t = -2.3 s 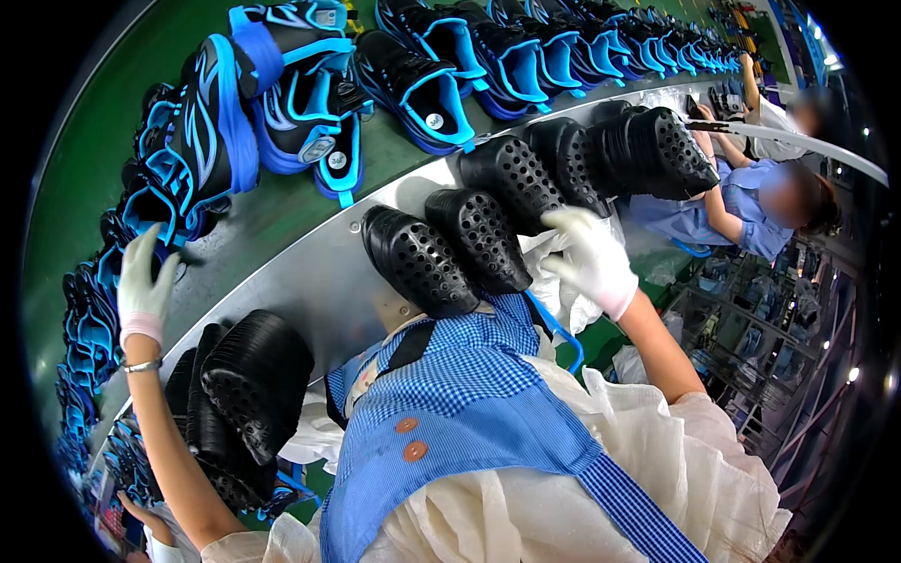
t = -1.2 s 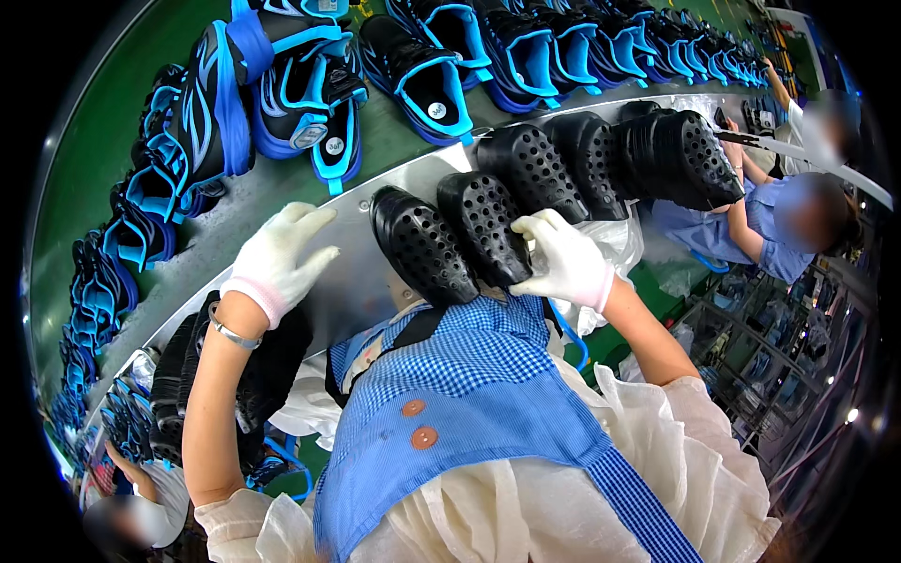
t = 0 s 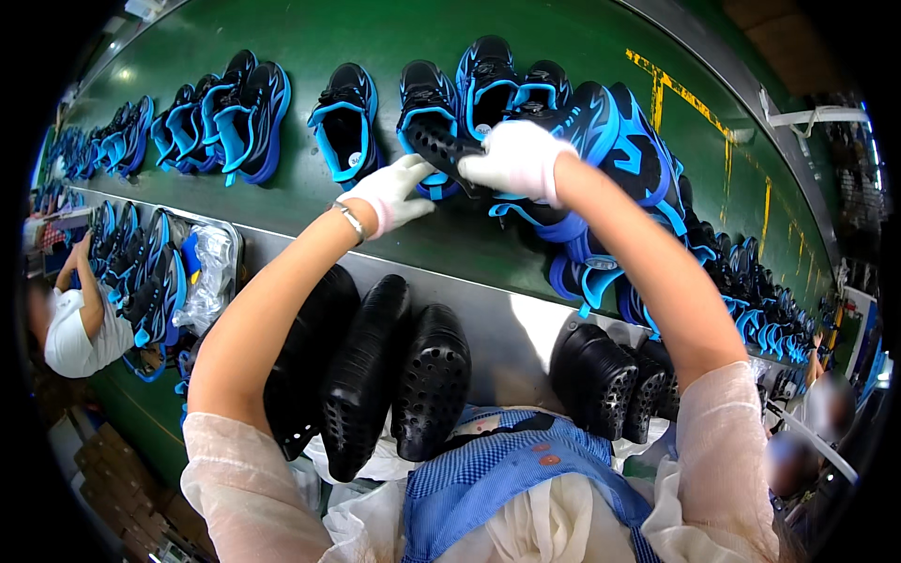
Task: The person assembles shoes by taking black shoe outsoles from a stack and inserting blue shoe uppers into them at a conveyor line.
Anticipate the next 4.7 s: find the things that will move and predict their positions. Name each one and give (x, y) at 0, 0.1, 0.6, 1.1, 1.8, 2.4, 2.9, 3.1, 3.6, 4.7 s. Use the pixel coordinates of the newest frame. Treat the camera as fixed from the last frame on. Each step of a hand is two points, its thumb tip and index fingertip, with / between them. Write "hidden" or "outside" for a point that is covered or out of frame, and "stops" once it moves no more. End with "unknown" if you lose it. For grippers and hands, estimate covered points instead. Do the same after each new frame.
black and blue sneaker: (428, 120) (426, 122) (419, 118) (410, 122) (352, 104) (352, 113) stops
black and blue sneaker: (487, 87) (487, 87) (487, 87) (487, 87) (487, 87) (476, 77) (447, 70) (453, 70) (415, 76) (421, 71)
black and blue sneaker: (641, 148) (641, 148) (641, 148) (641, 148) (641, 148) (641, 148) (641, 148) (641, 148) (641, 148) (653, 192)
black and blue sneaker: (593, 267) (593, 267) (593, 267) (593, 267) (593, 267) (593, 267) (594, 263) (629, 249) (672, 231) (681, 243)
black and blue sneaker: (646, 261) (646, 261) (646, 261) (646, 261) (646, 261) (646, 261) (652, 251) (683, 254) (703, 228) (712, 262)
left hand: (433, 200)/(434, 169) (437, 191)/(437, 169) (446, 194)/(437, 193) (455, 199)/(452, 187) (357, 160)/(329, 156) (471, 139)/(454, 122) (420, 130)/(419, 131) (417, 128)/(412, 124) (424, 139)/(407, 136) (403, 133)/(394, 130)
right hand: (466, 169)/(493, 177) (463, 150)/(497, 158) (421, 146)/(419, 141) (424, 141)/(420, 136) (509, 221)/(514, 206) (620, 285)/(624, 287) (607, 254)/(605, 240) (646, 243)/(644, 225) (703, 221)/(708, 223) (587, 233)/(611, 235)

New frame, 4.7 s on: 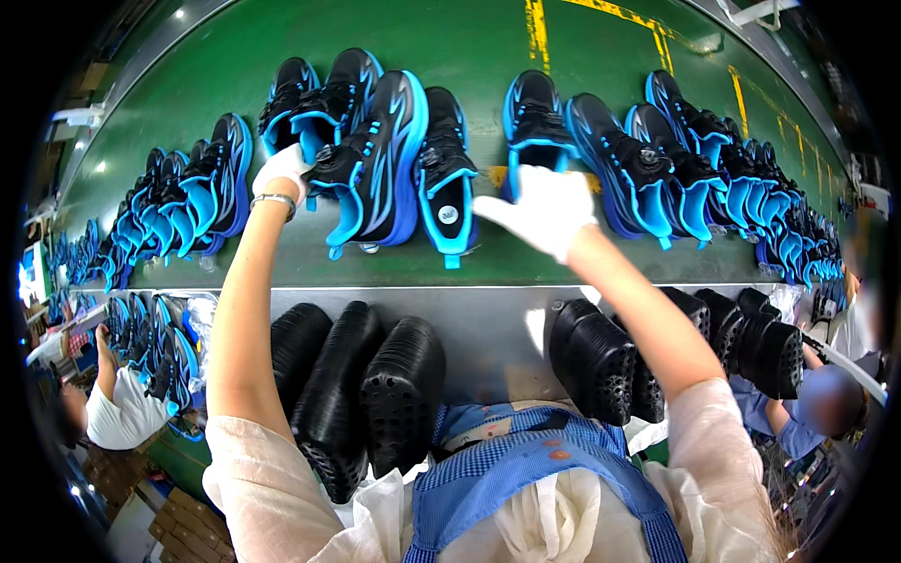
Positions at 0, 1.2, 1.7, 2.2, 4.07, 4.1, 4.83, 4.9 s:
black and blue sneaker: (287, 108) (325, 175) (325, 175) (325, 175) (296, 164) (296, 163) (286, 162) (285, 160)
left hand: (297, 172)/(292, 170) (352, 234)/(334, 209) (545, 355)/(560, 315) (573, 374)/(582, 340) (276, 186)/(262, 172) (287, 193)/(274, 176) (354, 203)/(340, 191) (345, 210)/(333, 194)
right hand: (479, 206)/(521, 193) (676, 358)/(682, 342) (671, 418)/(690, 381) (622, 406)/(628, 385) (299, 184)/(309, 174) (296, 179)/(307, 167) (291, 172)/(295, 158) (283, 178)/(297, 163)

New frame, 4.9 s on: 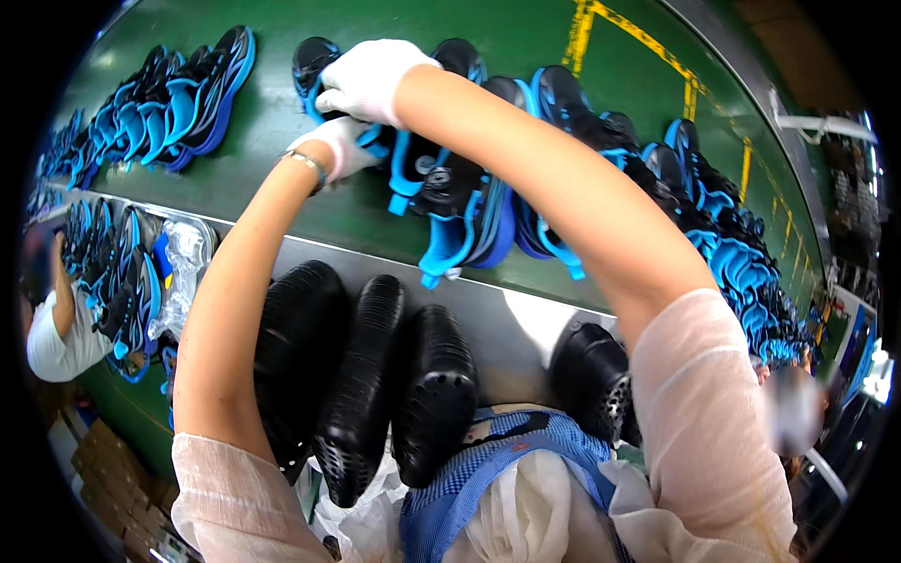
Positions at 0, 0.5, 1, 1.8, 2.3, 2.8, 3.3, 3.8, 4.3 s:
black and blue sneaker: (331, 87) (245, 104) stops
black and blue sneaker: (436, 120) (436, 120) (436, 120) (436, 120) (397, 93) (356, 88) (345, 85) (343, 87) (311, 107)
black perforated shoe insert: hidden (655, 403) (642, 399) (554, 246) (428, 165) (366, 116) hidden hidden hidden
left hand: (378, 161)/(366, 140) (330, 163)/(362, 129) (459, 236)/(473, 193) (587, 287)/(581, 246) (359, 123)/(349, 106) (338, 114)/(320, 121) (346, 142)/(338, 138) (368, 174)/(372, 149) (328, 151)/(320, 132)
right hand: (337, 103)/(353, 94) (705, 394)/(708, 387) (620, 441)/(644, 417) (584, 341)/(607, 293) (467, 216)/(511, 211) (380, 102)/(412, 103) (353, 115)/(355, 107) (350, 94)/(354, 92) (484, 94)/(485, 78)

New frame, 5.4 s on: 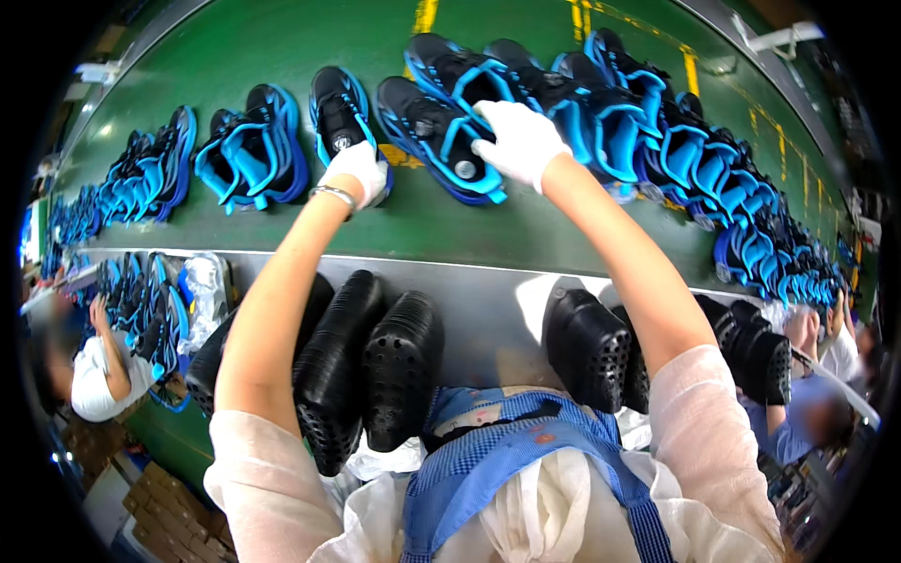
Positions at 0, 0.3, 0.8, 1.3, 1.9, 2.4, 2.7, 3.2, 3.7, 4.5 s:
black and blue sneaker: (345, 129) (380, 154) (372, 162) (357, 151) (357, 151) (357, 151) (357, 151) (357, 151) (344, 148) (341, 156)
black and blue sneaker: (465, 82) (445, 81) stops
black perforated shoe insert: hidden (604, 354) (604, 354) (604, 354) (613, 352) (609, 352) (544, 298) (379, 203) (388, 198) (350, 153)
left hand: (388, 164)/(370, 166) (392, 181)/(374, 178) (362, 168)/(354, 129) (513, 266)/(521, 221) (565, 309)/(571, 275) (632, 308)/(609, 267) (552, 223)/(570, 222) (336, 137)/(342, 141) (333, 158)/(341, 121) (306, 125)/(310, 105)
right hand: (484, 142)/(489, 119) (677, 266)/(676, 251) (624, 413)/(637, 381) (615, 404)/(624, 381) (624, 405)/(635, 368) (632, 412)/(642, 360) (589, 369)/(589, 298) (405, 253)/(434, 222) (397, 200)/(445, 194) (352, 143)/(376, 137)

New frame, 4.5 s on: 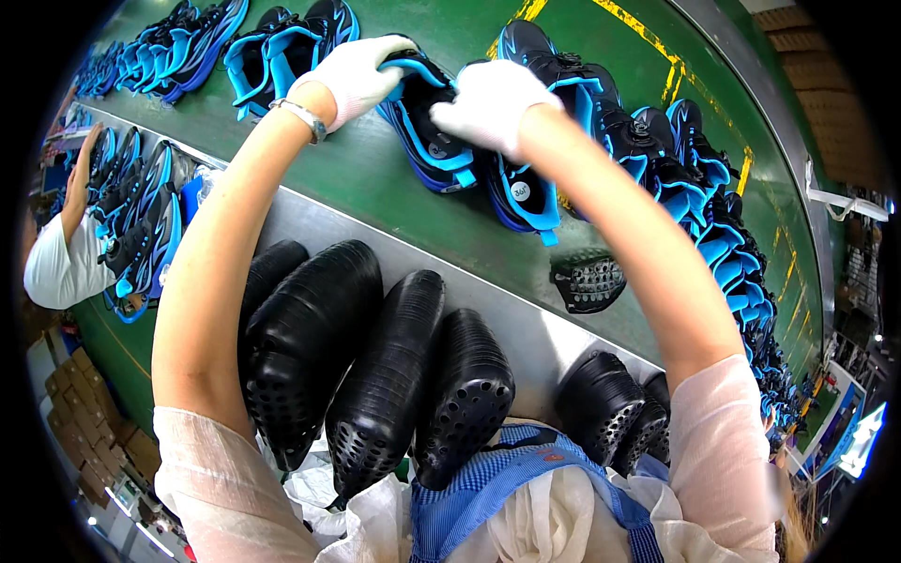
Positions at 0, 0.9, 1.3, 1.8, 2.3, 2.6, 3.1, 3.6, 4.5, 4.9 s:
black and blue sneaker: (427, 120) (423, 90) (425, 85) (422, 92) (418, 89) (481, 95) (525, 134) (430, 89) stops
black and blue sneaker: (518, 183) (518, 183) (518, 183) (518, 183) (562, 292) (563, 360) (610, 367) (612, 388) stops
black perforated shoe insert: hidden hidden hidden hidden hidden hidden hidden (665, 447) (696, 438) (671, 299)
left hand: (400, 68)/(411, 49) (437, 176)/(433, 150) (444, 170)/(436, 155) (433, 171)/(414, 145) (409, 164)/(397, 127) (492, 132)/(496, 98) (464, 173)/(473, 151) (619, 350)/(638, 326) (728, 453)/(713, 428) (697, 312)/(684, 293)
right hand: (448, 112)/(470, 117) (429, 102)/(426, 94) (456, 104)/(450, 96) (442, 116)/(459, 112) (570, 366)/(573, 338) (556, 445)/(558, 439) (596, 456)/(600, 446) (682, 468)/(690, 457) (684, 488)/(714, 452) (668, 374)/(684, 333)

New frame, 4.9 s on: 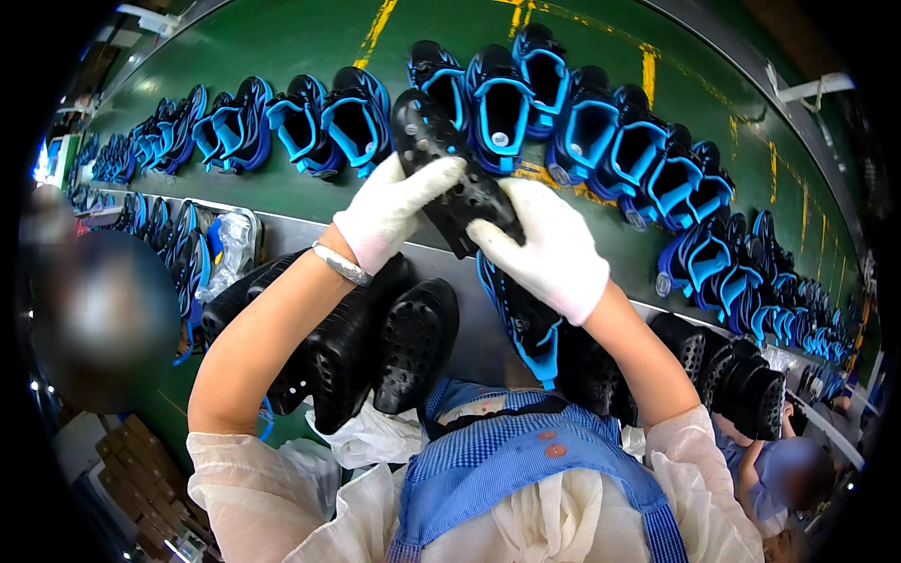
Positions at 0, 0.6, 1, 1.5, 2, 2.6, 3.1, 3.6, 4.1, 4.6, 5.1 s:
black and blue sneaker: (439, 87) (361, 121) (373, 121) (376, 117) (367, 112) (354, 112) (402, 98) (397, 119) (407, 124) (415, 149) (616, 357)
black and blue sneaker: (521, 317) (521, 317) (521, 317) (521, 317) (521, 317) (521, 317) (521, 317) (534, 305) (535, 309) (549, 315) (520, 316)
black perforated shoe insert: (553, 233) (553, 233) (553, 233) (553, 233) hidden hidden (539, 217) (559, 222) stops
black perforated shoe insert: (450, 172) (374, 153) (350, 119) hidden hidden hidden hidden hidden hidden hidden hidden
left hand: (453, 163)/(463, 162) (333, 116)/(329, 84) (334, 99)/(338, 84) (341, 96)/(336, 81) (400, 167)/(399, 151) (380, 157)/(373, 139) (423, 143)/(406, 128) (440, 173)/(420, 160) (425, 179)/(419, 150) (408, 129)/(421, 117) (592, 400)/(617, 377)
right hand: (477, 235)/(502, 201) (383, 156)/(427, 158) (356, 117)/(381, 112) (363, 123)/(375, 120) (352, 112)/(355, 102) (346, 113)/(359, 107) (557, 247)/(563, 239) (567, 345)/(578, 322) (561, 332)/(566, 319) (569, 341)/(577, 343) (531, 408)/(521, 395)

